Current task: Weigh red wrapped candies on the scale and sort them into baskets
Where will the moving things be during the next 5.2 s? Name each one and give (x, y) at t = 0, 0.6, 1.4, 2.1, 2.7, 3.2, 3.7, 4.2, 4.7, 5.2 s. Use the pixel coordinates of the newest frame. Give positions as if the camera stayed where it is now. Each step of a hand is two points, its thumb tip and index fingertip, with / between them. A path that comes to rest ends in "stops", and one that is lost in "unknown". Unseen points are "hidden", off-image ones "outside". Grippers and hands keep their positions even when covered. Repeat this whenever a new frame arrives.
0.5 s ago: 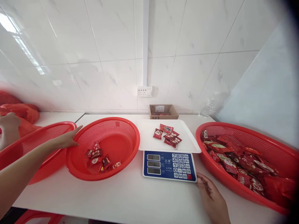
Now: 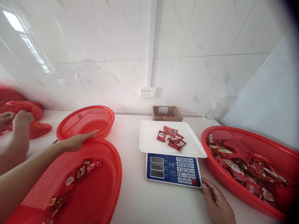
red plastic basket: (70, 184) (72, 147) stops
handful of red wrapped candies: (171, 138) (171, 138) (175, 140) (170, 131) (126, 107) (121, 127) stops
handful of red and yellow candies: hidden hidden hidden hidden hidden hidden hidden (258, 149) (174, 134) (173, 136)
left hand: (90, 143)/(96, 130) (100, 131)/(105, 127) (180, 149)/(176, 130) (175, 137)/(173, 130) (132, 108)/(130, 108) (126, 127)/(126, 123) (133, 147)/(133, 145) (133, 147)/(134, 146) stops
right hand: (203, 185)/(201, 180) (203, 185)/(201, 180) (203, 184)/(200, 179) (203, 184)/(200, 179) (203, 185)/(200, 179) (220, 192)/(215, 182) (231, 172)/(221, 156) (249, 149)/(246, 141) (177, 126)/(176, 125) (182, 128)/(183, 126)

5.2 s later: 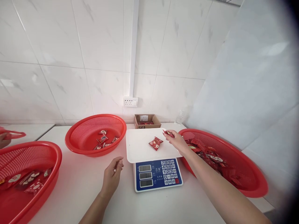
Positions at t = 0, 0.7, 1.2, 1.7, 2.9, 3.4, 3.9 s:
handful of red and yellow candies: (157, 142) (157, 145) (156, 146) (156, 146) (152, 147) (155, 146) (155, 146)
right hand: (164, 134)/(164, 132) (164, 140)/(161, 137) (187, 138)/(183, 134) (225, 167)/(222, 161) (157, 150)/(156, 140) (190, 150)/(190, 140) (213, 169)/(215, 168)

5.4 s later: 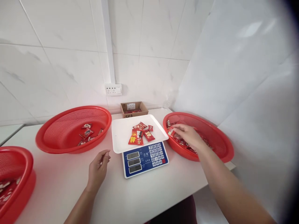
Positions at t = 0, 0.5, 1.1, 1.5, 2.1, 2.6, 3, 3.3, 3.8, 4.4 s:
left hand: (108, 153)/(109, 152) (103, 153)/(106, 151) (104, 153)/(106, 151) (105, 154)/(106, 151) (107, 154)/(104, 156) stops
right hand: (174, 129)/(171, 127) (187, 139)/(186, 136) (191, 152)/(191, 148) (190, 152)/(190, 148) stops

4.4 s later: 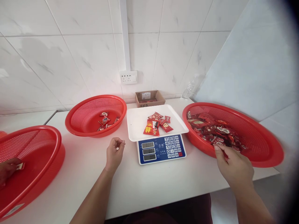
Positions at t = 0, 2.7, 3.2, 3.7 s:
red plastic basket: (96, 116) (57, 179) (9, 177) (9, 177)
left hand: (124, 141)/(121, 143) (66, 142)/(76, 134) (100, 133)/(102, 130) (152, 127)/(148, 113)

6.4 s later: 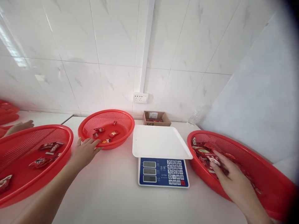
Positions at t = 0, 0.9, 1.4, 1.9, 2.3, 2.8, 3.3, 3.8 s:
red candy with white lettering: (216, 162) (157, 134) stops
handful of red and pink candies: hidden hidden (230, 165) (240, 160) (227, 143) (165, 135) (169, 142) (163, 142)
left hand: (100, 146)/(100, 142) (129, 152)/(129, 145) (127, 153)/(129, 150) (127, 153)/(128, 149) stops

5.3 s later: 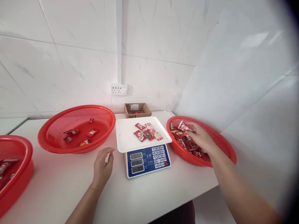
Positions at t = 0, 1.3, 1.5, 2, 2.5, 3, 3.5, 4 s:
red and white wrapped candy: (184, 127) (182, 143) (182, 143) (155, 135) (150, 137) (149, 139) stops
left hand: (111, 153)/(114, 150) (112, 154)/(116, 151) (112, 154)/(116, 151) (112, 154)/(115, 151) (111, 154)/(115, 151) (112, 154)/(116, 152) (103, 151)/(107, 146) (96, 150)/(94, 142)
right hand: (185, 131)/(184, 124) (184, 147)/(182, 147) (184, 147)/(182, 147) (157, 143)/(154, 139) (150, 138)/(149, 139) (140, 135)/(142, 126) (155, 140)/(153, 132) (171, 163)/(169, 160)

